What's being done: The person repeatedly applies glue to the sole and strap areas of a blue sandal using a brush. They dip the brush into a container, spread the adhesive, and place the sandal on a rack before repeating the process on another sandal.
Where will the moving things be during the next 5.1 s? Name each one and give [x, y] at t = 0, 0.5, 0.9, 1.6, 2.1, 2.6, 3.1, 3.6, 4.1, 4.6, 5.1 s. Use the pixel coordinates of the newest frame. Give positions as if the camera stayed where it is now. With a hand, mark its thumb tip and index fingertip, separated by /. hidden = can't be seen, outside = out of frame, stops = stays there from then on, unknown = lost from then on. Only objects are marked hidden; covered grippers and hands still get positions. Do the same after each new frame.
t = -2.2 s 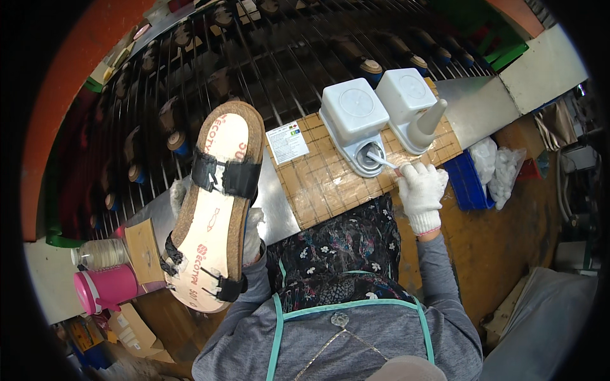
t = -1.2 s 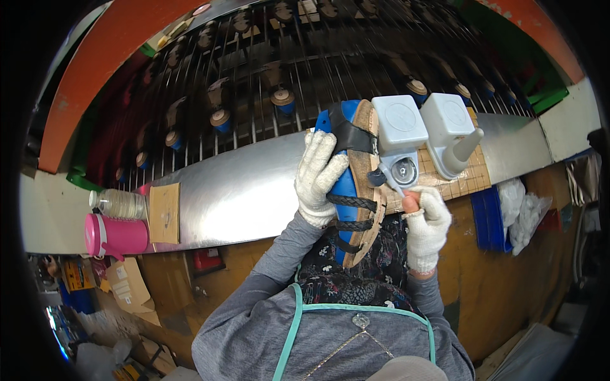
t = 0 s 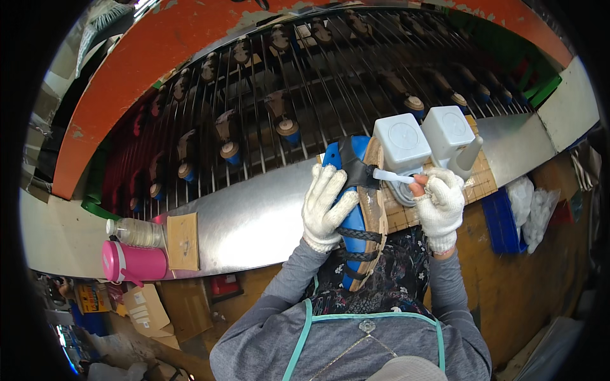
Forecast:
sandal with black straps on blue last: [360, 210] [360, 210] [361, 210] [350, 199] [339, 197] [341, 197] [338, 196] [331, 191] [329, 187] [328, 185] [325, 182]
white glue brush: [396, 178] [396, 192] [397, 186] [392, 187] [379, 207] [375, 185] [374, 188] [375, 207] [375, 209] [373, 210] [378, 207]
left hand: [356, 208]/[355, 195] [359, 208]/[356, 193] [360, 209]/[355, 194] [353, 197]/[339, 188] [343, 195]/[335, 187] [339, 199]/[341, 194] [334, 193]/[338, 190] [328, 186]/[326, 180] [336, 186]/[315, 176] [337, 185]/[318, 177] [339, 181]/[318, 170]
right hand: [410, 187]/[418, 180] [415, 193]/[423, 185] [417, 192]/[424, 183] [406, 200]/[407, 194] [393, 220]/[395, 217] [392, 198]/[399, 194] [392, 196]/[399, 189] [390, 213]/[397, 207] [385, 223]/[384, 227] [385, 224]/[388, 223] [390, 217]/[395, 211]

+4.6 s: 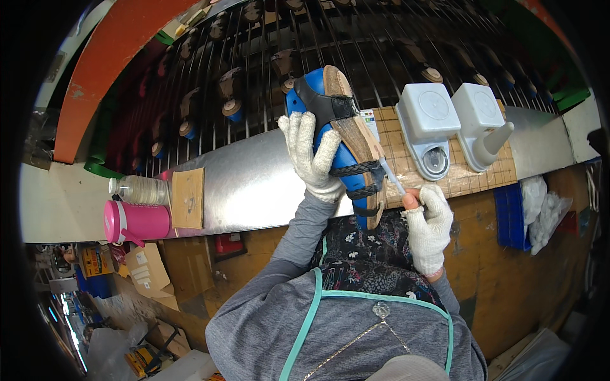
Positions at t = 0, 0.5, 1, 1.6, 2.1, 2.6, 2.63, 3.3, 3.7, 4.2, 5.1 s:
sandal with black straps on blue last: [349, 145] [346, 142] [349, 139] [352, 140] [349, 139] [350, 135] [350, 135] [349, 134] [365, 138] [377, 139] [394, 189]
white glue brush: [394, 178] [398, 175] [397, 169] [397, 179] [399, 165] [400, 186] [399, 184] [399, 165] [404, 151] [406, 129] [413, 147]
left hand: [358, 146]/[339, 134] [360, 142]/[340, 127] [356, 136]/[337, 114] [354, 136]/[339, 114] [352, 136]/[339, 113] [351, 130]/[335, 105] [351, 129]/[335, 105] [346, 127]/[334, 102] [359, 136]/[348, 106] [376, 196]/[371, 148] [381, 234]/[407, 197]
right hand: [405, 195]/[407, 194] [411, 188]/[416, 182] [404, 186]/[401, 187] [406, 194]/[408, 199] [411, 180]/[415, 178] [409, 198]/[408, 198] [408, 199]/[408, 198] [410, 178]/[413, 173] [413, 161]/[416, 154] [418, 139]/[421, 128] [422, 154]/[425, 148]

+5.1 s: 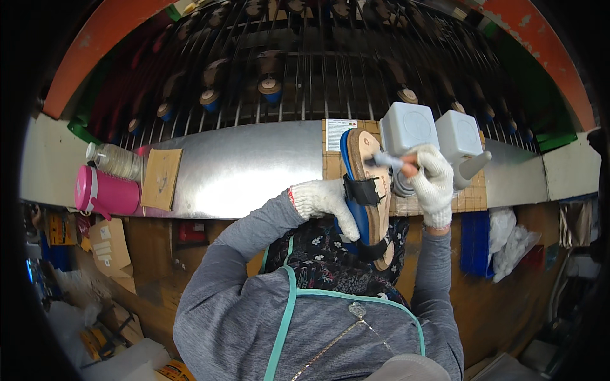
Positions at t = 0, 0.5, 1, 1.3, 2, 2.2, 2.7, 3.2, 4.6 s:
sandal with black straps on blue last: [367, 198] [339, 179] [330, 175] [344, 181] [356, 188] [356, 187] [359, 184] [365, 184] [361, 164]
white glue brush: [392, 162] [423, 190] [422, 190] [420, 193] [390, 165] [391, 157] [395, 165] [403, 166] [387, 198]
left hand: [350, 240]/[378, 208] [312, 154]/[346, 157] [292, 146]/[332, 151] [323, 156]/[342, 158] [351, 183]/[351, 167] [351, 182]/[352, 166] [351, 166]/[359, 162] [358, 164]/[364, 160] [348, 137]/[361, 139]
right hand: [400, 170]/[403, 164] [432, 206]/[435, 211] [434, 203]/[437, 203] [429, 204]/[432, 209] [401, 181]/[408, 180] [404, 173]/[410, 171] [406, 176]/[412, 170] [418, 177]/[425, 170] [399, 205]/[408, 199]

